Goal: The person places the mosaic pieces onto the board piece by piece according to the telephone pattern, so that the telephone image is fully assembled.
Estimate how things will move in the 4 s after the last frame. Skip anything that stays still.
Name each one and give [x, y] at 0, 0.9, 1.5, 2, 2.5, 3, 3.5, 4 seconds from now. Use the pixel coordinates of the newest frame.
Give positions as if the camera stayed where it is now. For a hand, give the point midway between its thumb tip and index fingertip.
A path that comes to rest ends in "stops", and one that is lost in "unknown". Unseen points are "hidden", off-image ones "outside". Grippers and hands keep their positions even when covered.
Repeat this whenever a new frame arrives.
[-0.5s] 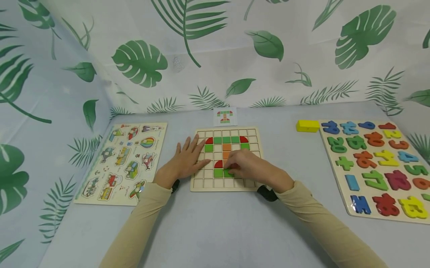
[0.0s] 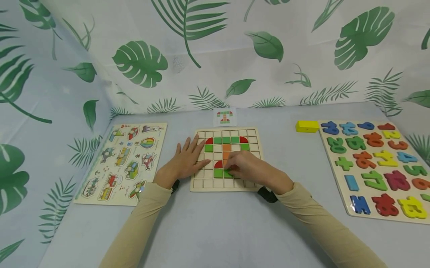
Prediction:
green square mosaic tile: hidden [276, 179] [277, 179] [278, 179] [265, 169] [241, 165] [238, 173] [239, 174]
right hand: [233, 173] [273, 179] [280, 182] [282, 181] [270, 170] [248, 164] [244, 171] [244, 173]

